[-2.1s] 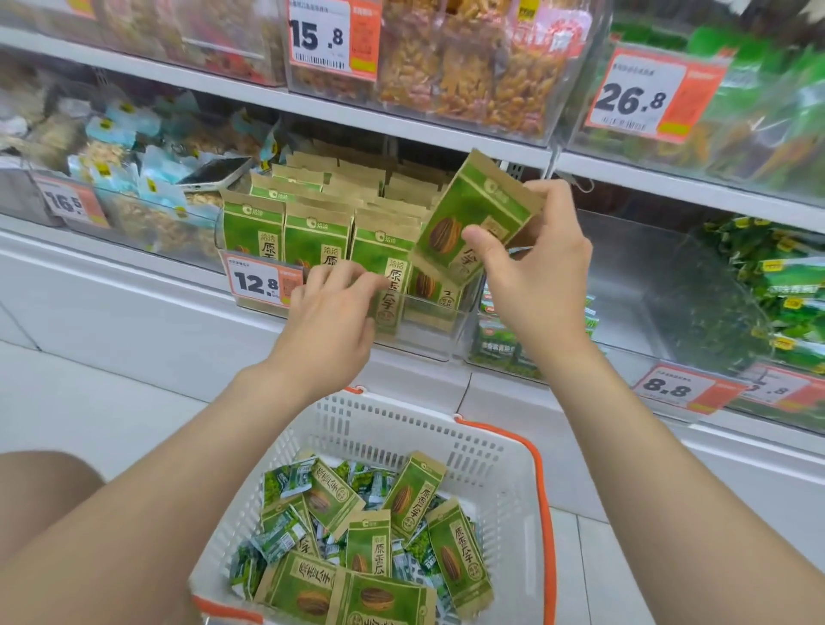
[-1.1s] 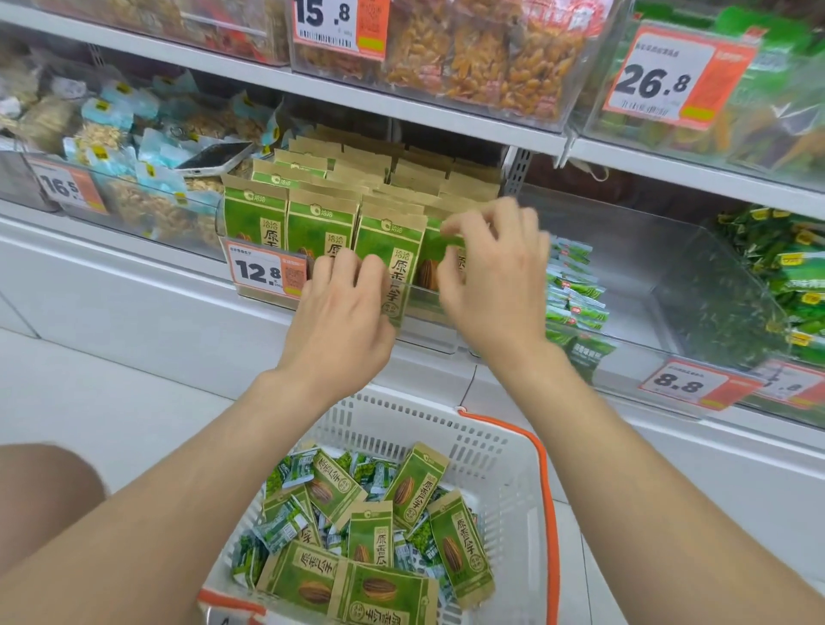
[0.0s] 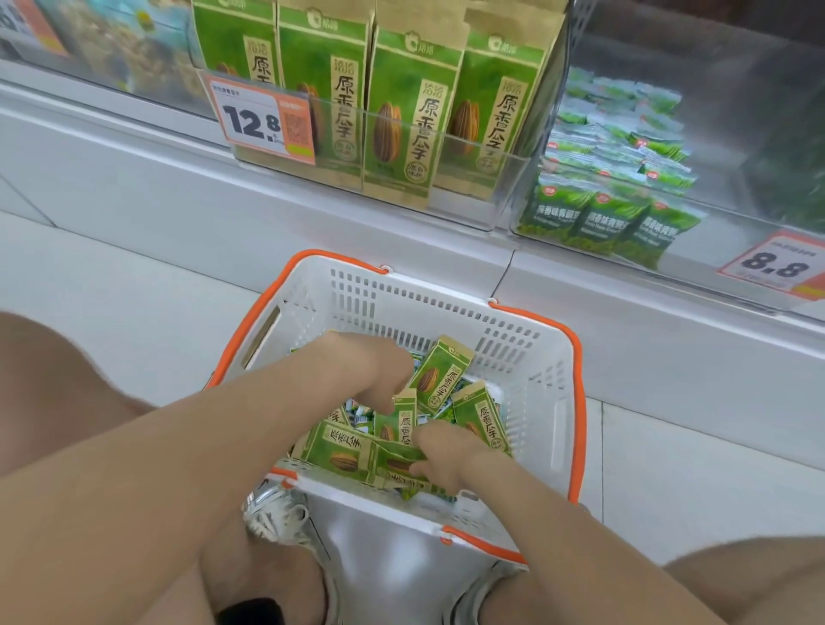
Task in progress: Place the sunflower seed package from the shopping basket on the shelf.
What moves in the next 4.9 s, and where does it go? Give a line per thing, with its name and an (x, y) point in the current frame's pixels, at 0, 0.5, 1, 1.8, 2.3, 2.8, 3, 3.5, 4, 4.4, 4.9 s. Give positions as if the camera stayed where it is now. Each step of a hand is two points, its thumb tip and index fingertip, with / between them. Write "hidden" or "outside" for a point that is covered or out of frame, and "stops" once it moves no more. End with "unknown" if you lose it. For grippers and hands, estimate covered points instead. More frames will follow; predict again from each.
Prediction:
green sunflower seed package: (397, 468) (425, 351) (486, 165) (505, 60) (479, 104) (506, 113) stops
green sunflower seed package: (480, 416) (480, 416) (480, 416) (480, 416) (480, 416) (480, 416) (480, 416) (474, 430) (455, 362) (460, 287) outside
left hand: (392, 407)/(386, 393) (421, 364)/(409, 348) (461, 162)/(484, 177) (403, 152)/(429, 108) (406, 149)/(434, 105) (434, 288)/(438, 289) (432, 366)/(435, 367) (420, 392)/(412, 394) (442, 316)/(414, 317) (443, 205)/(458, 226) (406, 181)/(430, 124)
right hand: (412, 467)/(430, 460) (416, 332)/(415, 314) (504, 139)/(536, 86) (513, 71)/(520, 5) (478, 102)/(515, 55) (488, 298)/(476, 305) (503, 386)/(491, 391) (494, 441)/(477, 441) (460, 368)/(443, 333) (471, 215)/(454, 219) (616, 13)/(628, 3)

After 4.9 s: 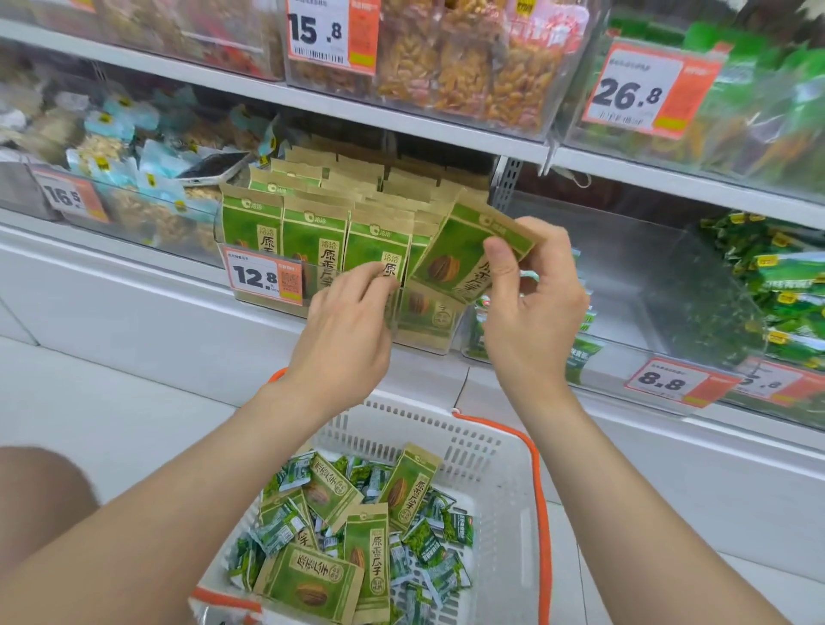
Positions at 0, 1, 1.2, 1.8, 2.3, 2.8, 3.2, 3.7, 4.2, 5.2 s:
green sunflower seed package: (468, 247) (425, 278) (426, 275) (422, 295) stops
green sunflower seed package: (367, 558) (367, 558) (367, 558) (367, 558) (356, 550) (355, 492) (360, 414) (422, 220) (369, 233) (354, 275)
left hand: (374, 324)/(392, 284) (381, 314)/(397, 282) (372, 319)/(387, 291) (323, 492)/(319, 507) (325, 480)/(330, 483) (327, 428)/(343, 426) (346, 348)/(348, 357) (331, 258)/(346, 239) (312, 270)/(326, 262) (364, 395)/(374, 391)
right hand: (499, 240)/(506, 234) (407, 271)/(438, 236) (432, 270)/(448, 234) (410, 544)/(389, 539) (376, 554)/(372, 548) (378, 481)/(377, 458) (386, 409)/(392, 379) (440, 242)/(464, 221) (374, 223)/(391, 180) (404, 421)/(395, 431)

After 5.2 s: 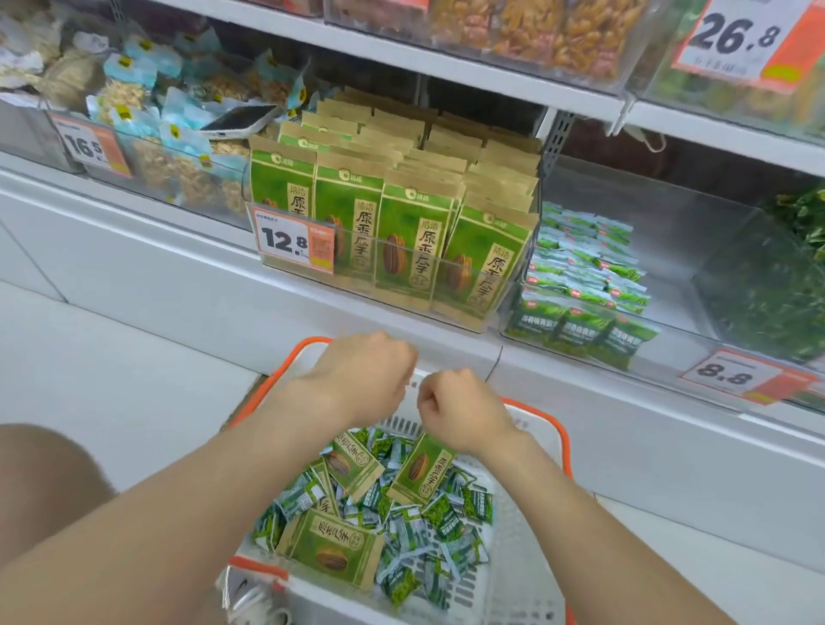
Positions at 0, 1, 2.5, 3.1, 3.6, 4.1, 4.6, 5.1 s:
green sunflower seed package: (423, 469) (400, 448) (336, 162) (332, 201) (343, 221) stops
green sunflower seed package: (331, 548) (331, 548) (331, 548) (331, 548) (331, 548) (331, 548) (320, 552) (326, 398)
left hand: (396, 372)/(406, 369) (351, 420)/(372, 421) (304, 259)/(302, 225) (296, 252)/(300, 224) (301, 279)/(311, 262) (294, 447)/(293, 460) (302, 441)/(307, 449) (306, 363)/(282, 381)
right hand: (434, 401)/(424, 410) (411, 441)/(407, 420) (357, 164)/(365, 115) (342, 191)/(359, 171) (346, 277)/(345, 269) (379, 516)/(371, 528) (340, 554)/(339, 533) (342, 405)/(351, 391)

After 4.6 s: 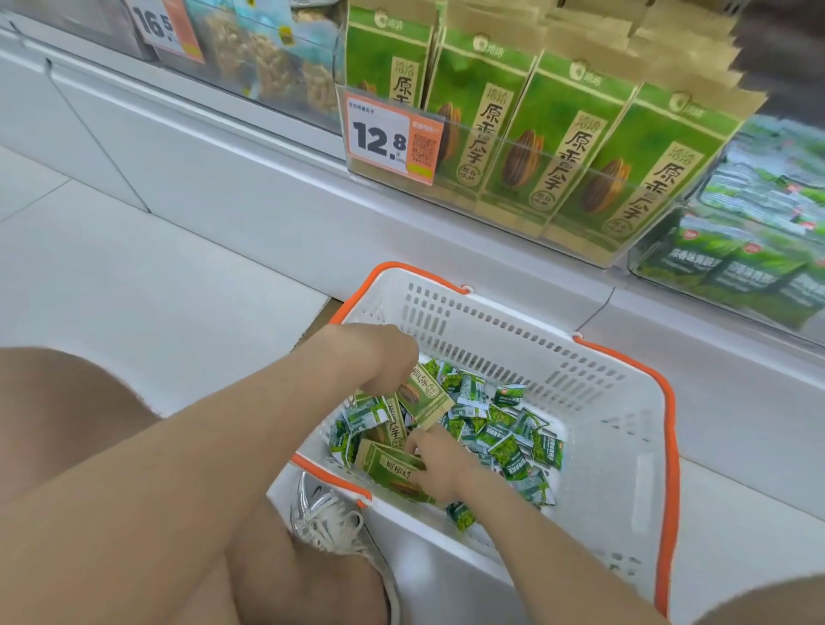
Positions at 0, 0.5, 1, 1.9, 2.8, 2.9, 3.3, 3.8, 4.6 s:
green sunflower seed package: (393, 470) (416, 327) (430, 260) (384, 5) (389, 67) stops
green sunflower seed package: (423, 394) (423, 394) (423, 394) (423, 394) (423, 394) (423, 394) (423, 394) (406, 375) (451, 309)
left hand: (383, 367)/(389, 376) (399, 286)/(372, 303) (435, 181)/(448, 194) (332, 123)/(354, 89) (362, 178)/(365, 155) (365, 228)/(376, 217) (371, 354)/(387, 361) (371, 341)/(384, 348) (450, 232)/(448, 256)
right hand: (412, 475)/(410, 456) (431, 335)/(441, 321) (449, 231)/(449, 211) outside (393, 161)/(398, 154) (411, 249)/(406, 245) (455, 385)/(453, 390) (406, 386)/(418, 383) (471, 268)/(462, 261)

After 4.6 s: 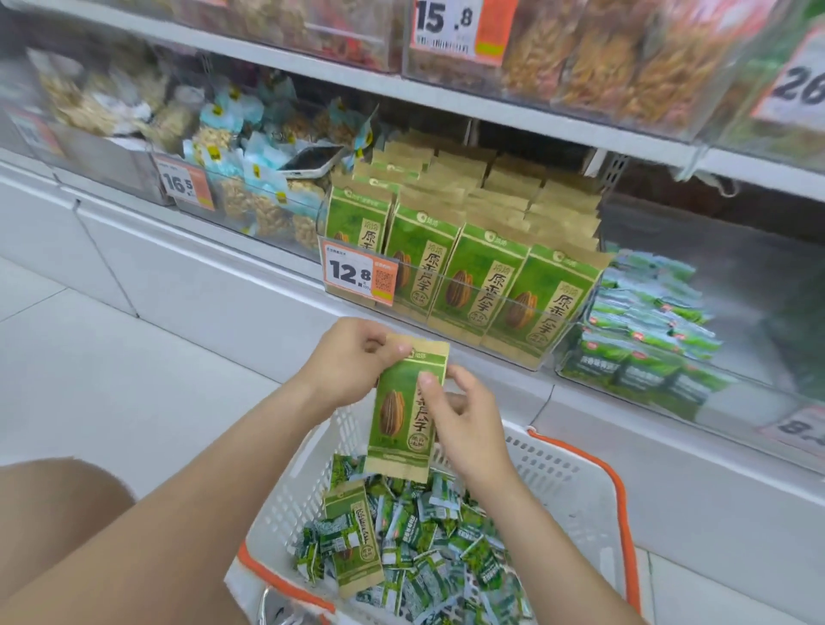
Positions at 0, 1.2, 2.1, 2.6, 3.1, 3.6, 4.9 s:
green sunflower seed package: (407, 410) (383, 152) (372, 176) (385, 181) (386, 187) (377, 171) (370, 180)
left hand: (406, 344)/(405, 364) (343, 173)/(355, 178) (334, 182)/(355, 180) (343, 196)/(364, 163) (360, 227)/(371, 181) (372, 221)/(388, 171) (359, 377)/(353, 383)
right hand: (423, 374)/(416, 368) (370, 162)/(401, 158) (391, 189)/(397, 177) (374, 153)/(395, 175) (395, 186)/(386, 188) (391, 185)/(388, 189) (402, 359)/(393, 372)

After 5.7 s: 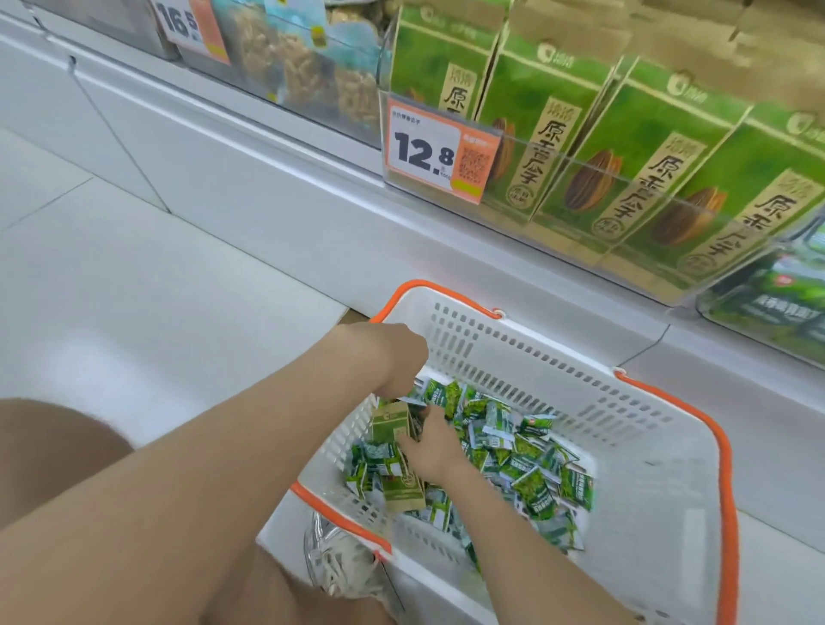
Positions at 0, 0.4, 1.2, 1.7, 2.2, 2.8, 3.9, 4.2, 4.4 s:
green sunflower seed package: (535, 126) (535, 126) (535, 126) (535, 126) (552, 118) (552, 112) (606, 36) stops
green sunflower seed package: (396, 455) (431, 423) outside outside outside (577, 4) outside stops
left hand: (397, 369)/(403, 370) (396, 347)/(393, 351) (579, 92)/(582, 128) (572, 70)/(590, 33) (531, 15)/(551, 15) (529, 20)/(556, 12) (547, 153)/(553, 134) (544, 215)/(545, 159) (544, 199)/(549, 138)
right hand: (400, 435)/(414, 425) (447, 386)/(436, 384) outside (817, 11)/outside outside (567, 50)/(589, 22) (714, 95)/(713, 96) (671, 225)/(672, 200) (641, 240)/(655, 184)

